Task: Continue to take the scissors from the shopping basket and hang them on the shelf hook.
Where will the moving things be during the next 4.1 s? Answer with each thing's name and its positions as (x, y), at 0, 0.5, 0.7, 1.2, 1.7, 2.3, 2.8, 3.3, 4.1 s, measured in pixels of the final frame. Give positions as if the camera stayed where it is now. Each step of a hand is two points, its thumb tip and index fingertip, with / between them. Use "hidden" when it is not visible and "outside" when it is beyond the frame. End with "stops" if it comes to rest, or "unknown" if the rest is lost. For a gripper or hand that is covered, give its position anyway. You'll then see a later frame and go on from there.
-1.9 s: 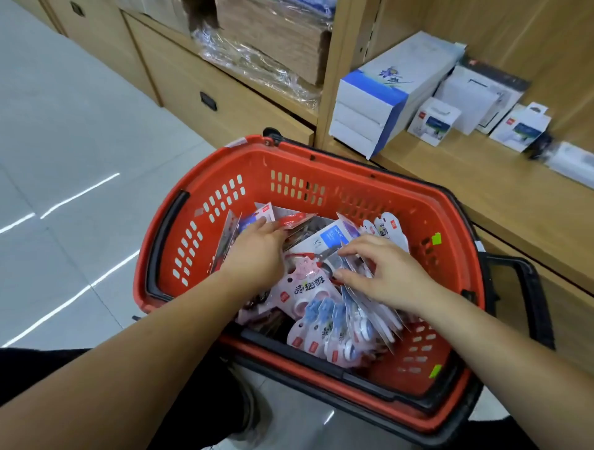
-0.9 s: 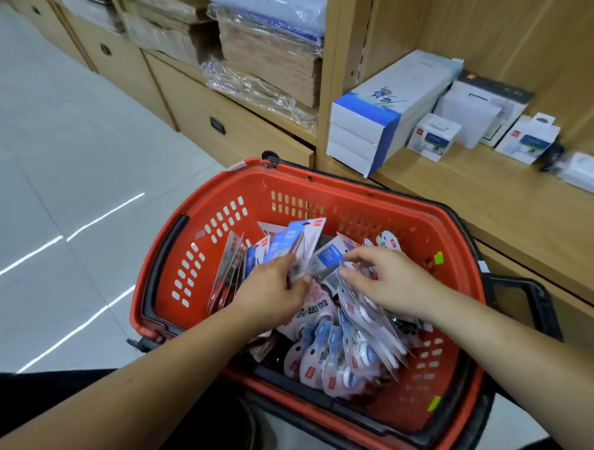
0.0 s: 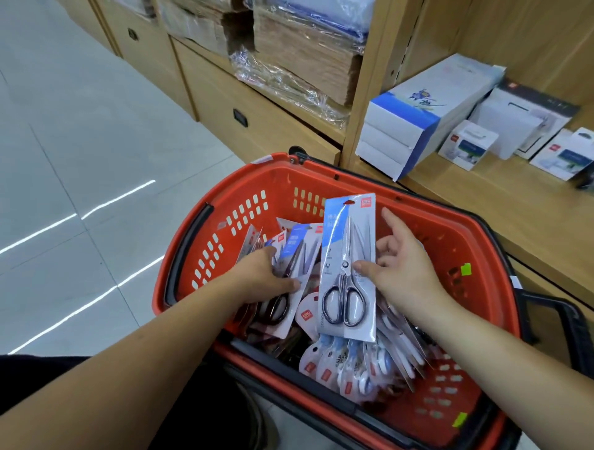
black-handled scissors in blue and white pack: (348, 267) (369, 257) (367, 252) (366, 277) (354, 278) (347, 294) (344, 294) (368, 286) (423, 288)
black-handled scissors in blue and white pack: (290, 276) (297, 229) (307, 214) (373, 191) (353, 195) (339, 213) (338, 213) hidden hidden
black-handled scissors in blue and white pack: hidden (268, 318) (268, 318) (268, 318) (266, 278) (264, 268) (250, 260) (262, 229) (362, 290)
left hand: (301, 283)/(273, 254) (283, 217)/(286, 214) (289, 206)/(295, 198) (341, 262)/(338, 264) (268, 293)/(248, 239) (284, 315)/(265, 272) (252, 304)/(248, 294) (249, 257)/(245, 263) (322, 274)/(329, 244)
right hand: (356, 266)/(380, 214) (378, 250)/(376, 235) (379, 241)/(371, 218) (368, 253)/(367, 214) (361, 247)/(358, 216) (350, 262)/(345, 228) (348, 264)/(342, 233) (375, 254)/(375, 222) (443, 253)/(457, 213)

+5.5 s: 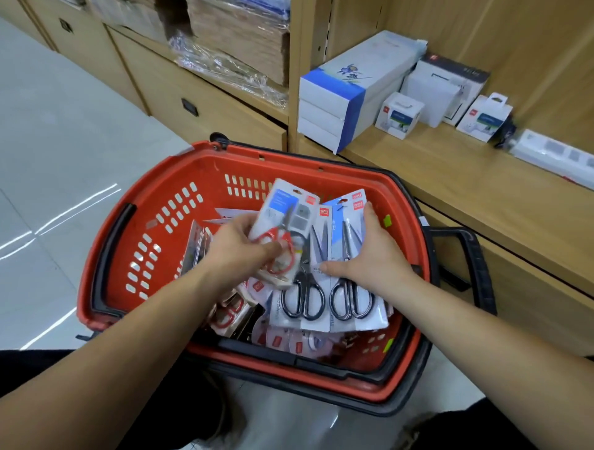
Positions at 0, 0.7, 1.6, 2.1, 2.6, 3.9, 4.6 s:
black-handled scissors in blue and white pack: (351, 264) (350, 263) outside outside hidden hidden hidden
black-handled scissors in blue and white pack: hidden (353, 193) outside hidden hidden hidden hidden
black-handled scissors in blue and white pack: (306, 278) (299, 258) outside outside hidden hidden hidden
red-handled scissors in white pack: (283, 232) (211, 249) hidden hidden hidden hidden hidden
left hand: (282, 244)/(274, 226) (300, 245)/(300, 241) outside outside unknown
right hand: (316, 267)/(365, 196) (333, 242)/(367, 195) outside unknown

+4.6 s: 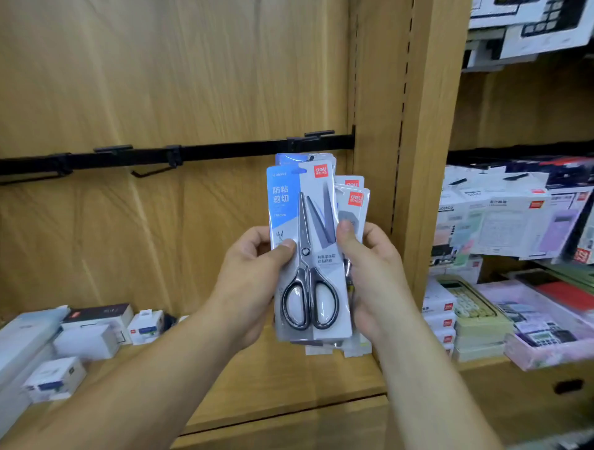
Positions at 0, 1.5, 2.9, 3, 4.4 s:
black-handled scissors in blue and white pack: (350, 183) (354, 169) (251, 234) (250, 234) (326, 231)
black-handled scissors in blue and white pack: (307, 251) (307, 230) (293, 227) (293, 227) hidden
red-handled scissors in white pack: (351, 213) (364, 248) (159, 234) (161, 239) (166, 229)
left hand: (293, 242)/(293, 239) (298, 222)/(295, 223) (145, 240)/(95, 193) (144, 244)/(95, 198) (298, 259)/(282, 193)
right hand: (338, 224)/(331, 229) (384, 207)/(385, 206) (221, 197)/(216, 204) (219, 197)/(214, 203) (331, 202)/(352, 178)

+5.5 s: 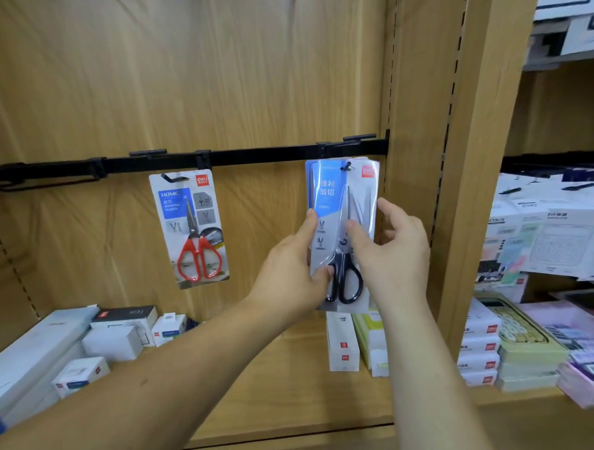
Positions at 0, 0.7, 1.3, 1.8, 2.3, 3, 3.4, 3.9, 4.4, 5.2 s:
left hand: (333, 266)/(314, 201) (301, 296)/(288, 247) outside outside outside outside outside outside outside outside
right hand: (355, 218)/(381, 194) (362, 249)/(385, 219) outside outside outside outside outside outside outside outside

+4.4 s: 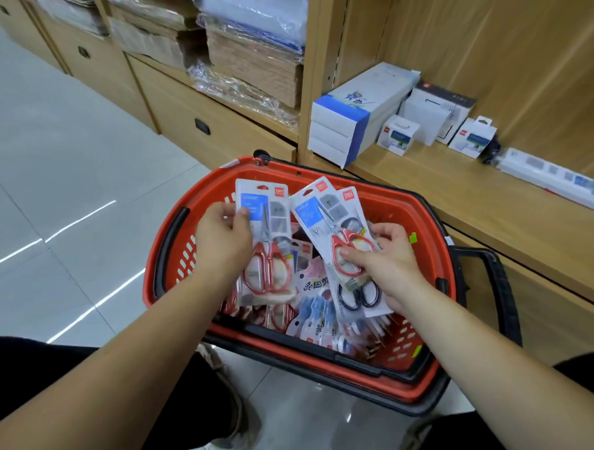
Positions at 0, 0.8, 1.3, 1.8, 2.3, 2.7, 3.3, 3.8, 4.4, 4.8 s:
red-handled scissors in white pack: (265, 241) (362, 238) (460, 209) outside outside outside outside outside outside outside
red-handled scissors in white pack: (331, 230) (369, 150) (467, 115) outside hidden hidden hidden outside outside outside
black-handled scissors in blue and white pack: (357, 278) (328, 191) (387, 194) outside outside outside outside stops
left hand: (243, 207)/(244, 213) (349, 196)/(338, 201) (371, 195)/(376, 185) outside outside outside outside outside outside outside
right hand: (336, 255)/(365, 231) (369, 221)/(373, 205) (468, 209)/(462, 183) outside unknown

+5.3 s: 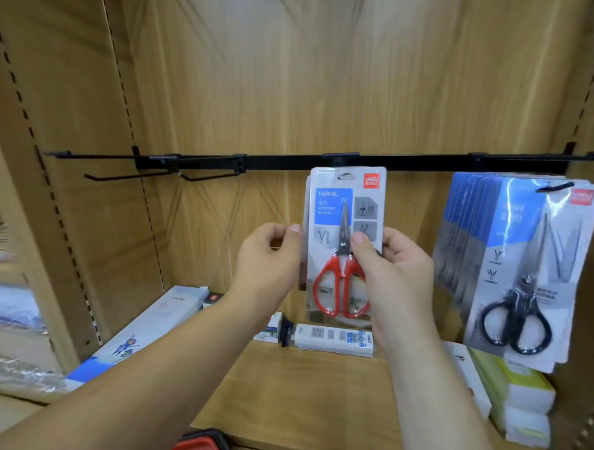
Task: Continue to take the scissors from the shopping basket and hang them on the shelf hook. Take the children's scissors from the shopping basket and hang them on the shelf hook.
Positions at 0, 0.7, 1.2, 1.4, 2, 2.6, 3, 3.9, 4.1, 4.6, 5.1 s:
red-handled scissors in white pack: (344, 245) (339, 242) (343, 232) stops
bunch of pink and blue children's scissors packs: outside outside outside outside outside outside outside outside outside (165, 404) (225, 289)
left hand: (297, 226)/(303, 241) (320, 241)/(307, 251) (303, 268)/(297, 278) (226, 382)/(226, 390) outside outside outside outside outside (119, 437)/(131, 411) (173, 315)/(172, 289)
right hand: (357, 236)/(353, 231) (350, 240)/(362, 241) (338, 266)/(341, 277) (265, 345)/(269, 362) outside outside outside outside outside (170, 387)/(185, 364) (229, 274)/(293, 210)

